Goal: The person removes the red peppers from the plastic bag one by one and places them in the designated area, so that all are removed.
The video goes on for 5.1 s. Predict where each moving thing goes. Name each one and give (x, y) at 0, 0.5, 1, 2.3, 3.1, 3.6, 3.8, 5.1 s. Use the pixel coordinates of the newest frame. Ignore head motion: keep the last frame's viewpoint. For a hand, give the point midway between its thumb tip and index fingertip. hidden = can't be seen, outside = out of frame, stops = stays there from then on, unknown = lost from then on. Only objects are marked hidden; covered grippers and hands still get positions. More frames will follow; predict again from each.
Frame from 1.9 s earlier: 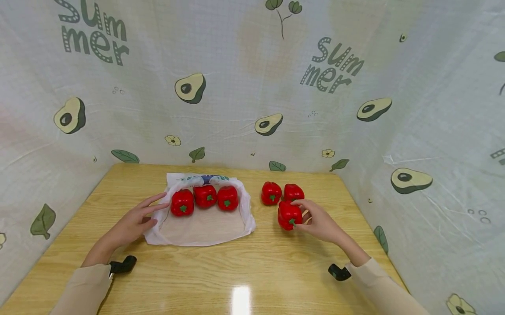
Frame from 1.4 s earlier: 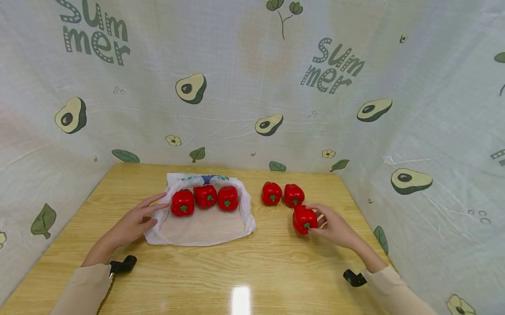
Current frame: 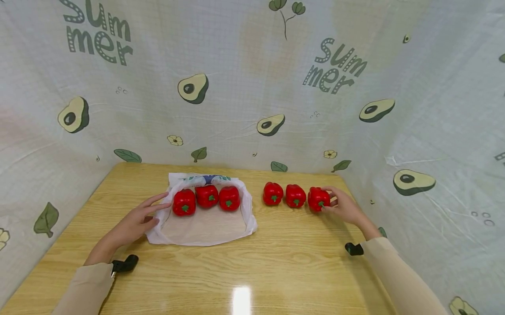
right hand: (325, 201) (321, 198) (322, 199) (319, 191) (273, 198) (246, 198) (240, 198) (225, 199)

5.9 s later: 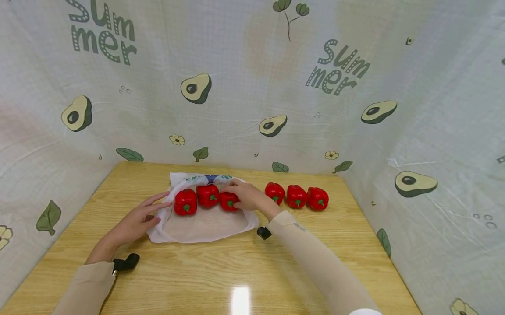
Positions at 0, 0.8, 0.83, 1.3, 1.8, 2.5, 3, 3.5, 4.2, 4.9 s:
red bell pepper: (230, 200) (229, 208) (229, 208) (236, 211) (251, 212) (265, 213) (274, 217) stops
right hand: (226, 200) (226, 208) (227, 209) (234, 212) (251, 213) (265, 214) (274, 218) (277, 220) stops

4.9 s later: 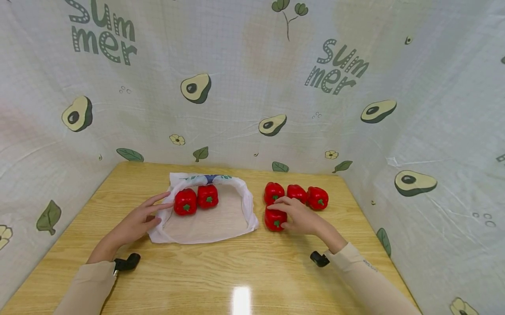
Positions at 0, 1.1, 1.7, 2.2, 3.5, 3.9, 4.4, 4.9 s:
right hand: (277, 220) (248, 205) (227, 195) (218, 195) (204, 195) (204, 197) (205, 197) (209, 199)

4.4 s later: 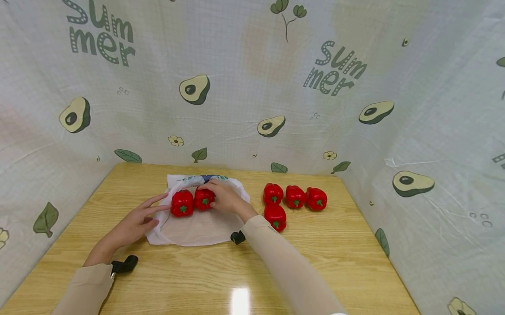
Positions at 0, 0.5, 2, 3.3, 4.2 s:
red bell pepper: (204, 199) (209, 201) (254, 202) (296, 206) (301, 214)
right hand: (203, 198) (208, 200) (256, 203) (301, 210) (306, 217)

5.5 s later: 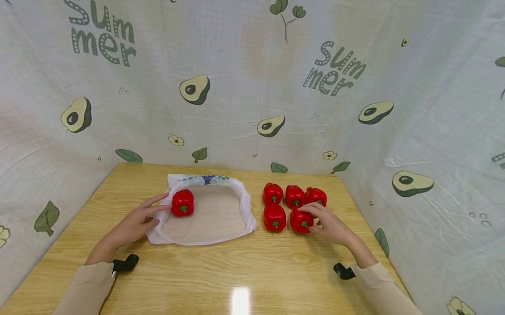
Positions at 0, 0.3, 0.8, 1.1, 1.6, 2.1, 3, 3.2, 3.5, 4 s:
right hand: (306, 222) (306, 224) (306, 223) (307, 221) (301, 216) (279, 213) (228, 206) (218, 204) (208, 205) (196, 200)

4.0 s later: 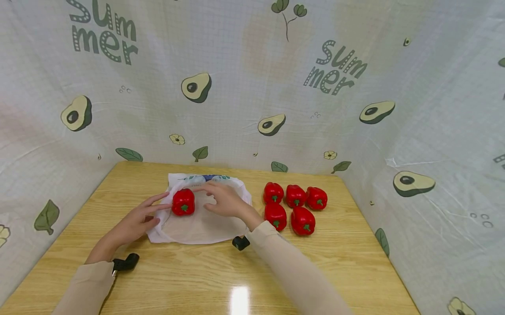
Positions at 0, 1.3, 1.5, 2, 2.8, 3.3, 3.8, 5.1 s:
red bell pepper: (183, 202) (183, 202) (183, 203) (183, 204) (193, 208) (209, 209) (227, 207) (292, 204)
right hand: (197, 199) (182, 201) (181, 201) (178, 203) (191, 206) (208, 208) (226, 208) (296, 205)

